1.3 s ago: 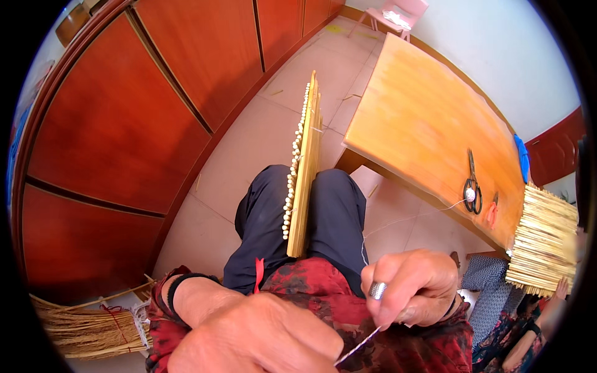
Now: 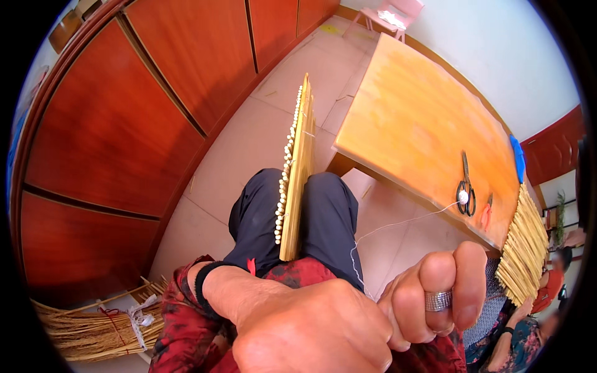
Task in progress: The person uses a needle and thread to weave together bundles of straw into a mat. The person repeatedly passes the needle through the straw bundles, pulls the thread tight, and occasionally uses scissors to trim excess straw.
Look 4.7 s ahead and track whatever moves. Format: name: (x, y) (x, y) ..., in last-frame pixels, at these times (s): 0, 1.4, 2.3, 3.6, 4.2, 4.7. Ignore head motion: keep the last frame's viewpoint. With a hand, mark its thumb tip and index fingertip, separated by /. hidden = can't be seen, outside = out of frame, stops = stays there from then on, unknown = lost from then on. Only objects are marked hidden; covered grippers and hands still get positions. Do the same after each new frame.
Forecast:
metal sewing needle: hidden hidden hidden (365, 214) (340, 220) hidden
white thread: (354, 254) (419, 253) (427, 244) (424, 234) (374, 254) (406, 245)
left hand: outside outside (370, 195)/(375, 193) (353, 179)/(356, 184) (336, 188)/(337, 192) (306, 183)/(312, 185)
right hand: (466, 319)/(458, 315) (507, 330)/(488, 341) (384, 206)/(397, 174) (377, 187)/(374, 184) (398, 162)/(385, 162) (329, 197)/(320, 190)

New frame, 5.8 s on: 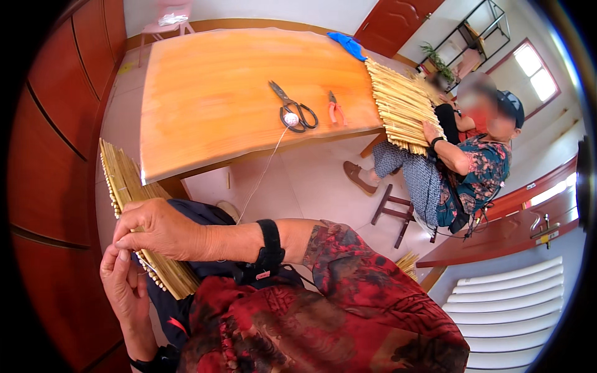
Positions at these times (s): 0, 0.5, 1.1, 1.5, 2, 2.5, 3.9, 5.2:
metal sewing needle: hidden (174, 253) (163, 243) (136, 246) (128, 247) (103, 260) (104, 279) (79, 273)
white thread: (244, 211) (222, 235) (174, 257) (158, 270) (154, 267) (141, 281) (150, 312) (144, 313)
left hand: (119, 249)/(125, 245) (151, 232)/(159, 234) (138, 228)/(147, 225) (113, 235)/(119, 229) (108, 236)/(115, 232) (87, 248)/(87, 241) (69, 275)/(74, 271) (78, 289)/(75, 291)
right hand: (124, 250)/(123, 250) (379, 115)/(372, 117) (148, 230)/(129, 214) (121, 233)/(115, 228) (120, 157)/(122, 173) (100, 221)/(90, 210) (95, 256)/(81, 265) (89, 280)/(84, 276)

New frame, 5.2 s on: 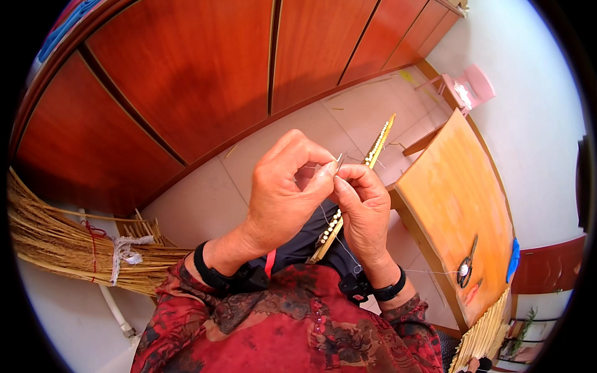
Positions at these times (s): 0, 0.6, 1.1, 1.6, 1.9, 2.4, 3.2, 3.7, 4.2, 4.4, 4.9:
white thread: (354, 263) (354, 258) (353, 255) (352, 253) (352, 251) (351, 249) (351, 248) (328, 216) stops

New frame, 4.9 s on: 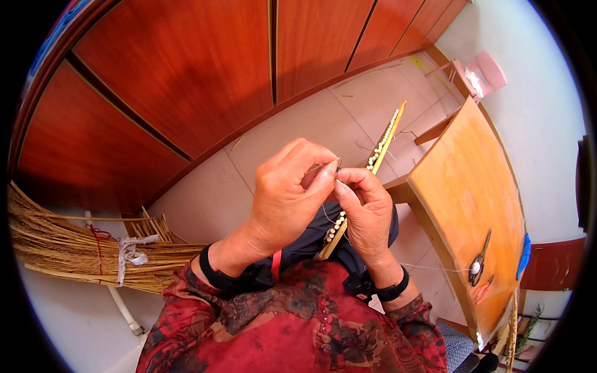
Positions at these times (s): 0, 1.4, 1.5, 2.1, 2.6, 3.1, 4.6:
metal sewing needle: (338, 168) (341, 171) (341, 171) (374, 207) (372, 227) hidden (383, 218)
white thread: (329, 217) (330, 219) (330, 219) (375, 283) (386, 292) (394, 296) (358, 283)
left hand: (327, 167)/(329, 162) (332, 166)/(334, 164) (332, 165)/(334, 163) outside/(345, 370) outside outside (378, 191)/(385, 190)
right hand: (338, 187)/(335, 176) (338, 188)/(337, 177) (340, 186)/(336, 177) (367, 219)/(369, 212) (368, 241)/(367, 234) (371, 243)/(370, 236) (388, 188)/(387, 186)

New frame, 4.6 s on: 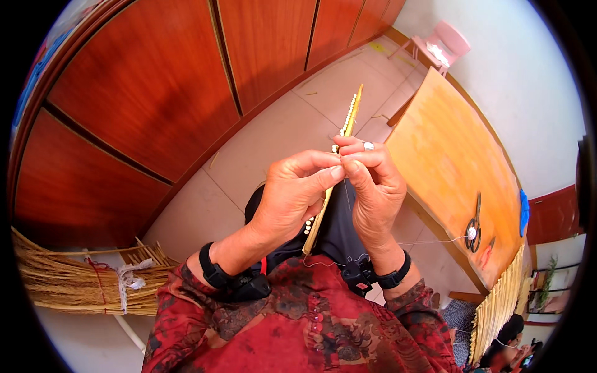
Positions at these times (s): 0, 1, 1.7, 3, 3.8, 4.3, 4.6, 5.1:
metal sewing needle: (347, 194) (340, 191) (330, 192) (332, 183) (326, 154) (321, 151) stops
white thread: (336, 264) (332, 264) (338, 263) (338, 261) (332, 253) (327, 246) stops
left hand: (336, 168)/(344, 167) (334, 166)/(341, 163) (327, 173)/(335, 165) (328, 159)/(333, 154) (314, 157)/(317, 149) (306, 150)/(306, 145) stops
right hand: (346, 164)/(345, 162) (364, 153)/(358, 150) (343, 186)/(350, 152) (348, 168)/(340, 163) (335, 160)/(330, 155) (328, 159)/(321, 155) stops

